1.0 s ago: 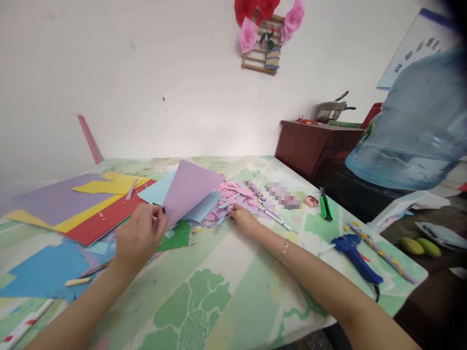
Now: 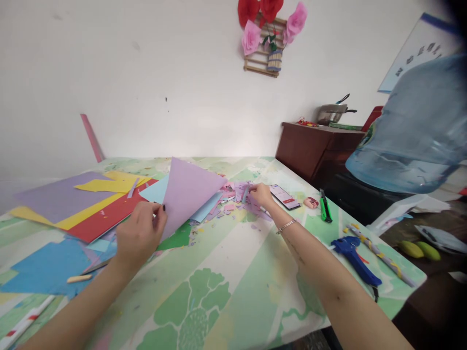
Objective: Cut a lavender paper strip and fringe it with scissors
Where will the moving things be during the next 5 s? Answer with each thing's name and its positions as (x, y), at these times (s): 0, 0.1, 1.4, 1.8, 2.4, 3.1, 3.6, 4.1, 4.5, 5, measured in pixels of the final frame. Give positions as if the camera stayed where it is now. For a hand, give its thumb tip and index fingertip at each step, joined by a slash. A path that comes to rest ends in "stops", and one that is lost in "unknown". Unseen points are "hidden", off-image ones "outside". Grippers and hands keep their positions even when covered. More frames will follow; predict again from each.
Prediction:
lavender paper sheet: (188, 193) (193, 193) (209, 216) (212, 217) stops
left hand: (162, 212)/(162, 211) (168, 214)/(168, 213) (212, 251)/(216, 251) (208, 252)/(212, 257) (199, 246)/(193, 255) (194, 243)/(186, 250) (194, 242)/(186, 249) (191, 243)/(185, 249) (190, 243)/(186, 248) (181, 248)/(217, 242)
right hand: (248, 191)/(250, 188) (251, 190)/(252, 190) (236, 240)/(232, 246) (244, 242)/(241, 246) (250, 232)/(248, 238) (248, 229)/(250, 233) stops

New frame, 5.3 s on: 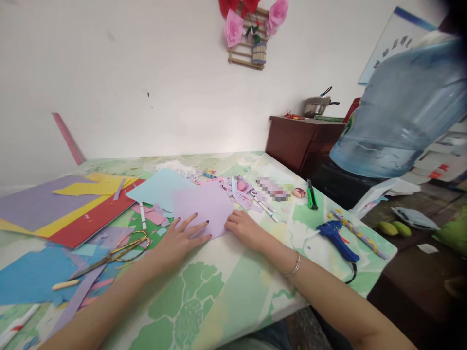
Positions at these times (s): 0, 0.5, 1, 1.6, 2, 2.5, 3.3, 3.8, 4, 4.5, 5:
green utility knife: (312, 195) (312, 195) (312, 195) (312, 195) (312, 195) (312, 195) (312, 195) (312, 195) (312, 195) (311, 189) (311, 182)
left hand: (186, 247)/(211, 237) (199, 249)/(212, 240) (182, 261)/(198, 250) (161, 274)/(182, 258) (181, 236)/(189, 232) (184, 239)/(176, 248) (177, 248)/(206, 239) (162, 260)/(191, 249) (149, 267)/(180, 254) (169, 257)/(177, 250) (221, 231)/(219, 230)
right hand: (230, 228)/(227, 231) (221, 248)/(215, 240) (243, 242)/(232, 233) (246, 240)/(235, 232) (229, 248)/(213, 238) (228, 248)/(213, 239) (226, 253)/(210, 240) (248, 240)/(237, 231) (253, 239)/(242, 231) (299, 192)/(303, 187) (308, 191)/(311, 187)

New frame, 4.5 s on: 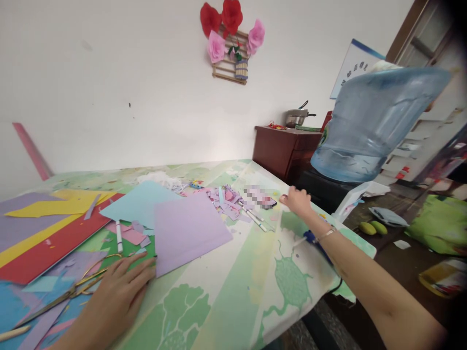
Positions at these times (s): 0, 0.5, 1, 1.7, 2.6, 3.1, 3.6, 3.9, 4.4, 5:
green utility knife: (295, 195) (295, 189) (252, 236) (254, 241) (257, 243) (259, 245) (261, 243) (260, 244) (258, 248) (257, 248)
left hand: (147, 282)/(158, 273) (207, 247)/(205, 246) (194, 258)/(186, 263) (220, 250)/(219, 245) (225, 245)/(233, 238) (224, 245)/(233, 237) (222, 253)/(227, 249) (222, 254)/(224, 251) (223, 250)/(225, 247) (222, 249)/(221, 250)
right hand: (284, 199)/(288, 194) (293, 198)/(296, 194) (275, 240)/(261, 234) (273, 236)/(256, 233) (286, 239)/(263, 236) (292, 243)/(265, 236) (292, 239)/(270, 235) (290, 240)/(268, 234) (286, 248)/(262, 241) (280, 246)/(259, 240)

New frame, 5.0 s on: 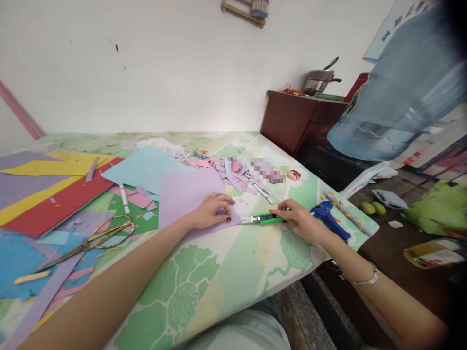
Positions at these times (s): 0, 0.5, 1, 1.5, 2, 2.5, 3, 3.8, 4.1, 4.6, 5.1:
left hand: (230, 217)/(228, 218) (231, 217)/(228, 219) (231, 217)/(228, 219) (230, 217)/(228, 218) (231, 217)/(228, 218) (230, 217)/(228, 217) (234, 209)/(233, 212) (219, 222)/(233, 217) (217, 218)/(234, 215) unknown
right hand: (288, 218)/(267, 211) (289, 218)/(267, 212) (290, 220)/(268, 215) (289, 223)/(267, 217) (289, 225)/(267, 219) (292, 226)/(269, 220) (298, 220)/(276, 213) (296, 213)/(272, 207) (293, 214)/(270, 208) (287, 214)/(266, 210) (283, 213)/(262, 210)

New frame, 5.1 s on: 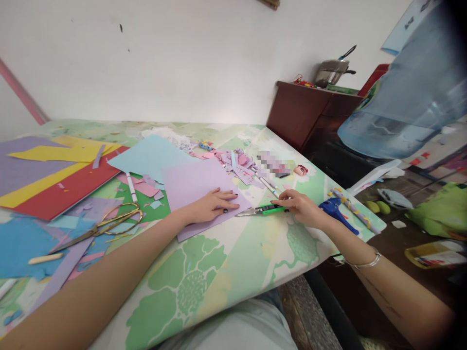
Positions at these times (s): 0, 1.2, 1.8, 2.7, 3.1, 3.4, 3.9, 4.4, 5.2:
green utility knife: (264, 211) (258, 214) (258, 213) (255, 213) (252, 213) (250, 214) (249, 215) (249, 216) (261, 209)
left hand: (223, 209)/(240, 208) (223, 209)/(240, 208) (199, 227)/(216, 224) (185, 232)/(215, 222) (184, 223)/(215, 223) (185, 224)/(215, 223) (187, 220)/(214, 223) (185, 221)/(215, 223) (195, 216)/(212, 217)
right hand: (290, 208)/(269, 204) (286, 210)/(262, 207) (283, 210)/(263, 208) (279, 210)/(260, 208) (279, 210)/(256, 207) (277, 210)/(255, 208) (275, 209)/(253, 207) (275, 213)/(252, 210) (287, 213)/(265, 204)

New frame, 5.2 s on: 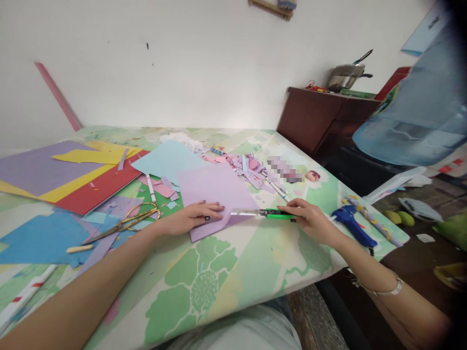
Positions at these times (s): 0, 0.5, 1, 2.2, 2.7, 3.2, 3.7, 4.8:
lavender paper sheet: (213, 195) (218, 194) (209, 177) (167, 170) (181, 168) (207, 175) (218, 185) (217, 189)
green utility knife: (271, 214) (281, 211) (270, 202) (290, 215) stops
gold-handled scissors: (120, 226) (120, 226) (120, 226) (182, 228) (239, 219) (245, 243) (245, 247) (243, 246)
left hand: (208, 218)/(224, 219) (215, 230)/(215, 229) (198, 193)/(194, 194) (127, 159)/(128, 154) (192, 195)/(199, 191) (217, 214)/(223, 212) (225, 228)/(225, 228) (227, 230)/(226, 230)
right hand: (299, 218)/(276, 209) (306, 223)/(291, 209) (275, 206)/(265, 196) (186, 239)/(181, 217) (231, 215)/(236, 231) (233, 235)/(235, 254) (226, 244)/(237, 254) (225, 244)/(238, 258)

